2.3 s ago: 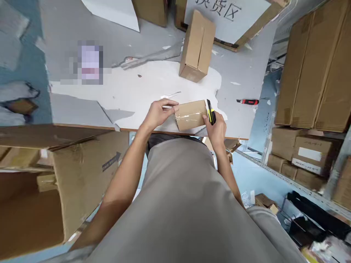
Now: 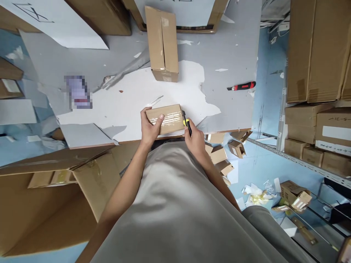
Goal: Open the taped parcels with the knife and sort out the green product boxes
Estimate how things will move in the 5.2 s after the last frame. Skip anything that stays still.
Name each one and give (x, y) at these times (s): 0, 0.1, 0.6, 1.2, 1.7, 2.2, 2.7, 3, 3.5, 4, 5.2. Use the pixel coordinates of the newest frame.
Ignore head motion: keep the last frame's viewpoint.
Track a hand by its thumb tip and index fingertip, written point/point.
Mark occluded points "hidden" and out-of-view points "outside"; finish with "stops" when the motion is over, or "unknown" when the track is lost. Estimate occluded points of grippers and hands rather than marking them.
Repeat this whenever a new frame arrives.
small taped cardboard parcel: (166, 119) (166, 119) (166, 121) (161, 121) (154, 125) (153, 117) (145, 116) (145, 115) (144, 114) (149, 119) (150, 114)
yellow and black utility knife: (187, 123) (187, 124) (184, 121) (207, 114) (206, 119) stops
left hand: (165, 115)/(152, 109) (164, 115)/(151, 109) (164, 116)/(152, 110) (157, 117)/(146, 110) (129, 122)/(124, 126) (138, 111)/(139, 110) (133, 117)/(139, 123) (139, 124)/(138, 127) (136, 120)/(136, 113) (136, 122)/(137, 119) (158, 119)/(160, 108)
right hand: (185, 128)/(186, 117) (186, 128)/(186, 116) (187, 133)/(186, 118) (208, 119)/(213, 110) (182, 106)/(177, 110) (174, 110)/(174, 108) (169, 110)/(174, 101) (167, 98)/(173, 102) (167, 95)/(173, 99) (174, 121)/(174, 118) (174, 120)/(171, 110)

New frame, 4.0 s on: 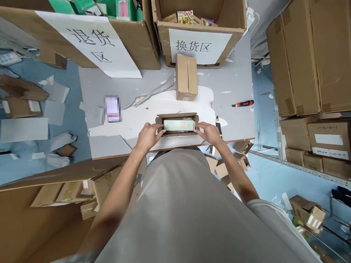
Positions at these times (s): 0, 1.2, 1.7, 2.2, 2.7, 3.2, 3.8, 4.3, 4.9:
small taped cardboard parcel: (178, 126) (178, 123) (186, 135) stops
green and pink product box: (179, 126) (183, 123) (179, 118) (165, 112) (168, 110) (165, 101) (176, 104) stops
left hand: (165, 130)/(164, 128) (179, 128)/(180, 120) (178, 128)/(174, 117) unknown
right hand: (195, 129)/(193, 127) (195, 128)/(191, 120) (190, 113)/(187, 97) (159, 87)/(159, 76) (168, 83)/(167, 83) (158, 83)/(163, 68) (188, 83)/(175, 84) (178, 83)/(180, 67) (179, 80)/(177, 79)

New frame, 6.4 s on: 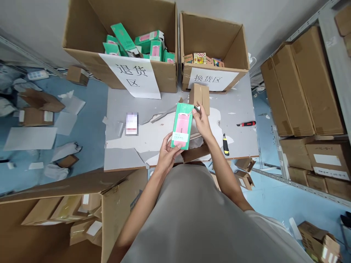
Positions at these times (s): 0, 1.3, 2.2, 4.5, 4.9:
small taped cardboard parcel: (196, 150) (196, 150) (187, 138) (245, 224) (240, 238)
green and pink product box: (183, 126) (144, 32) stops
left hand: (181, 143)/(173, 132) (170, 143)/(167, 143) (186, 152)/(179, 150) (231, 209)/(241, 206) (234, 216)/(238, 214)
right hand: (193, 109)/(195, 97) (214, 123)/(213, 123) (204, 147)/(201, 142) (231, 234)/(231, 234) (226, 234)/(224, 238)

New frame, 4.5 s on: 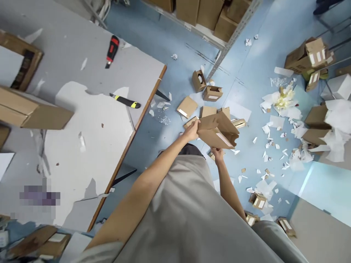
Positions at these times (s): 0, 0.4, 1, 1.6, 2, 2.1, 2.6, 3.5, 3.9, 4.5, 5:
small taped cardboard parcel: (218, 130) (227, 139) (227, 139) hidden hidden hidden hidden hidden hidden hidden hidden
labelled parcel with yellow tape: hidden hidden hidden hidden (134, 241) (134, 241) (134, 241) (134, 241) (137, 240) (140, 254) outside
left hand: (196, 136)/(201, 124) (206, 136)/(210, 130) (132, 146)/(133, 147) (34, 180)/(54, 178) (59, 220)/(80, 210) (73, 231)/(92, 221) outside/(140, 260) outside (145, 249)/(147, 244) unknown
right hand: (214, 149)/(217, 147) (215, 151)/(218, 153) (162, 123)/(167, 123) (54, 148)/(66, 141) (59, 181)/(70, 174) (65, 189)/(74, 183) (95, 251)/(99, 242) outside unknown

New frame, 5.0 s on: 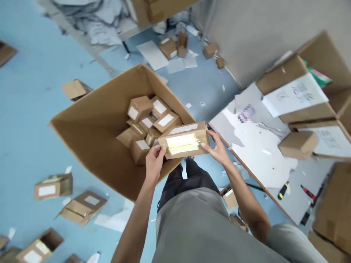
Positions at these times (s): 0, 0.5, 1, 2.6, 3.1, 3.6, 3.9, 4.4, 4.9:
labelled parcel with yellow tape: (184, 141) (264, 145) (265, 148) hidden hidden (269, 149) stops
cardboard parcel with white label: (140, 108) (140, 108) (140, 108) (136, 107) (140, 116) (171, 137) (235, 150) (294, 172) (285, 160)
left hand: (167, 146)/(165, 146) (262, 153)/(257, 153) (267, 152)/(263, 152) unknown
right hand: (201, 143)/(204, 131) (282, 138)/(278, 132) (279, 136)/(275, 132) (134, 109)/(143, 99) (140, 118)/(147, 105) (182, 143)/(189, 123) (262, 157)/(259, 145) (312, 163)/(307, 162) (296, 149)/(293, 144)

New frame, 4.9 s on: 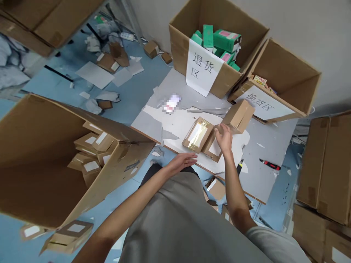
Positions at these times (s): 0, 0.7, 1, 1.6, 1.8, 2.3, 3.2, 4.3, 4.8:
cardboard parcel with long white label: (103, 141) (103, 141) (103, 141) (103, 140) (97, 143) (41, 166) (233, 172) (227, 149) (226, 151)
left hand: (194, 154)/(194, 154) (64, 189)/(69, 183) (63, 188)/(67, 185) (104, 152)/(103, 149) (98, 156)/(98, 153) (29, 188)/(35, 180) (218, 187)/(217, 188) (204, 137)/(195, 132) (198, 137)/(197, 120)
right hand: (215, 129)/(217, 124) (80, 159)/(90, 152) (85, 160)/(90, 156) (104, 135)/(115, 131) (100, 138)/(113, 133) (40, 160)/(61, 143) (244, 158)/(249, 154) (235, 149)/(234, 146) (226, 116)/(243, 115)

